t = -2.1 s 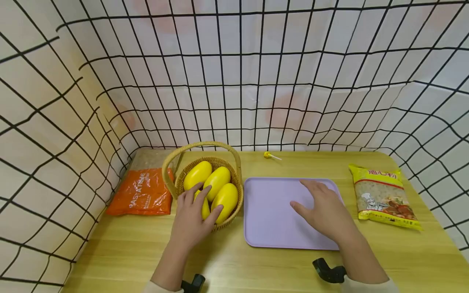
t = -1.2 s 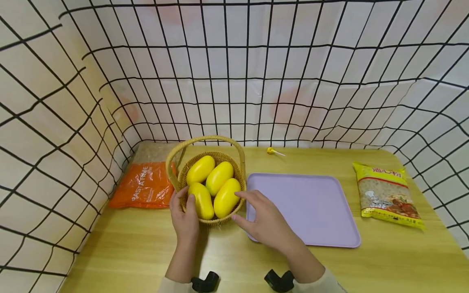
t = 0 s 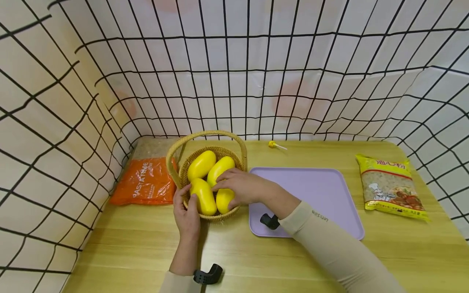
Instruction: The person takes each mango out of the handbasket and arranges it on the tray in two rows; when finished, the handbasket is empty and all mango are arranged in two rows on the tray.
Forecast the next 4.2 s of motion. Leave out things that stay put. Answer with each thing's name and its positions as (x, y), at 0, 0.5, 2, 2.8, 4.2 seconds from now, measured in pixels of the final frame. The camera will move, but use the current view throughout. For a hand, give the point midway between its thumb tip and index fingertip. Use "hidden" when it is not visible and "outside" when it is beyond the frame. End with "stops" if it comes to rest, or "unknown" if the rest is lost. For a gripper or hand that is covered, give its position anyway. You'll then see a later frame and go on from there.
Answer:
yellow mango: (226, 196) (226, 196) (224, 196) (224, 186) (279, 168)
right hand: (224, 199) (225, 198) (225, 196) (226, 182) (284, 168)

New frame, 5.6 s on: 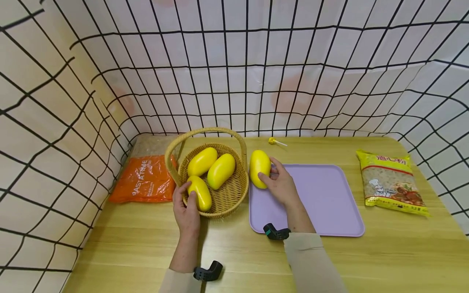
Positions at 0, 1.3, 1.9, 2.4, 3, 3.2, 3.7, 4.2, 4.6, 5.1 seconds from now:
right hand: (267, 165) (266, 166) (268, 165) (260, 173) (213, 196) (207, 192) (203, 187) stops

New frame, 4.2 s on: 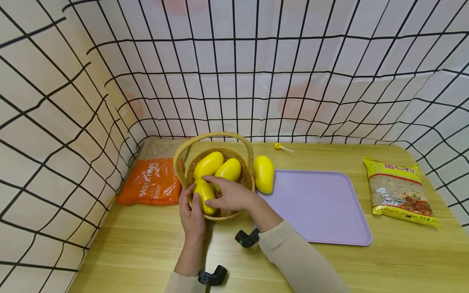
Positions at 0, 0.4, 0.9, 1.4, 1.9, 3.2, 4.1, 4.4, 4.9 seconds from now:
yellow mango: (205, 197) (205, 197) (205, 197) (207, 196) (223, 194) (294, 177) (317, 176) stops
right hand: (207, 189) (206, 189) (205, 189) (207, 189) (223, 187) (300, 170) (325, 168) (328, 170) (328, 172)

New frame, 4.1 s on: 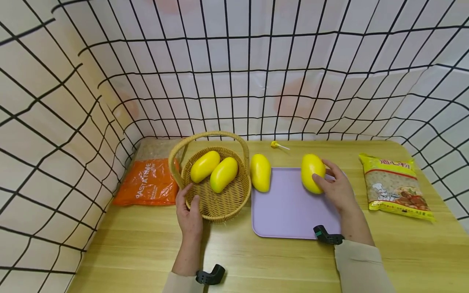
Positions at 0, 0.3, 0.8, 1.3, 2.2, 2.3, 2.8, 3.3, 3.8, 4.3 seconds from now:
right hand: (321, 166) (324, 167) (324, 169) (326, 168) (327, 167) (328, 166) (309, 168) (267, 187) (229, 185) (218, 173)

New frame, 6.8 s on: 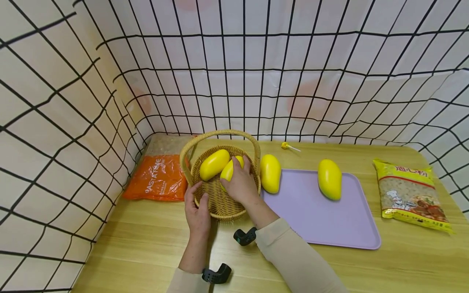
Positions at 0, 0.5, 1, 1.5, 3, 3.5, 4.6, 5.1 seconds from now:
yellow mango: (232, 169) (229, 169) (240, 191) (269, 209) (272, 217) (276, 215) stops
right hand: (231, 167) (226, 168) (236, 191) (266, 208) (271, 210) (238, 214) (221, 149) (222, 152)

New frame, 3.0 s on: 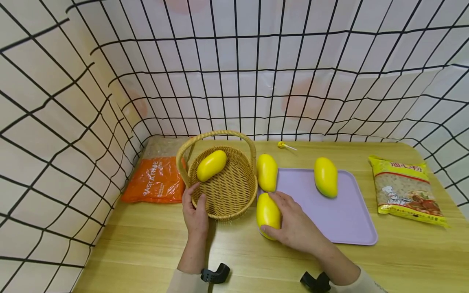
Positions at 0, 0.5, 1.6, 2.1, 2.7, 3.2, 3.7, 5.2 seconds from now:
yellow mango: (211, 165) (211, 165) (211, 165) (211, 164) (211, 165) (211, 164) (211, 165) (232, 206)
right hand: (268, 209) (235, 213) (217, 150) (218, 153) (219, 154) (218, 156) (217, 156) (230, 203)

